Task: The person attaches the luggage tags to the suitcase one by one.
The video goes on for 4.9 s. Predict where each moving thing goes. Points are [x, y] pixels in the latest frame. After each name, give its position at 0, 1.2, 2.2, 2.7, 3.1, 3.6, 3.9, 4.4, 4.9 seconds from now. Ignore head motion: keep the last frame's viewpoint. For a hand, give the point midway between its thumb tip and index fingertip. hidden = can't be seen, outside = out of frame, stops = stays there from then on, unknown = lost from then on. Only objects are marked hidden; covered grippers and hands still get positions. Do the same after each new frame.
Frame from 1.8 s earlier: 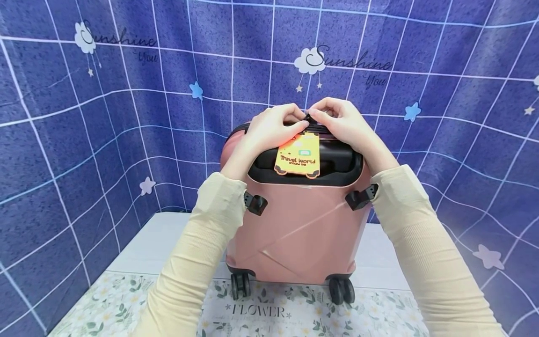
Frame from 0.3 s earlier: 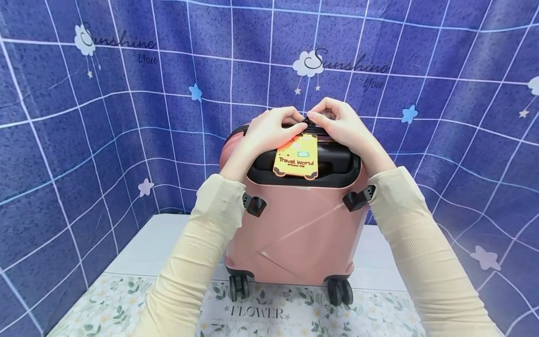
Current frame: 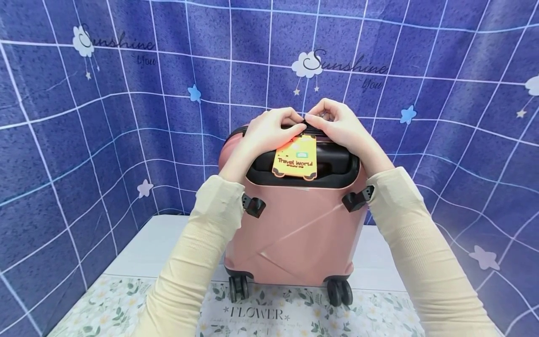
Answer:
left hand: [299, 126] [298, 125] [299, 126] [298, 126] [298, 125] [298, 126] [293, 123] [269, 141] [279, 166]

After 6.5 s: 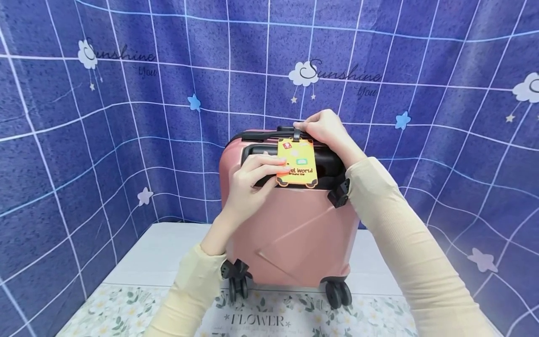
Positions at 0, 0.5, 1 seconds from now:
right hand: [293, 128] [293, 127] [304, 119]

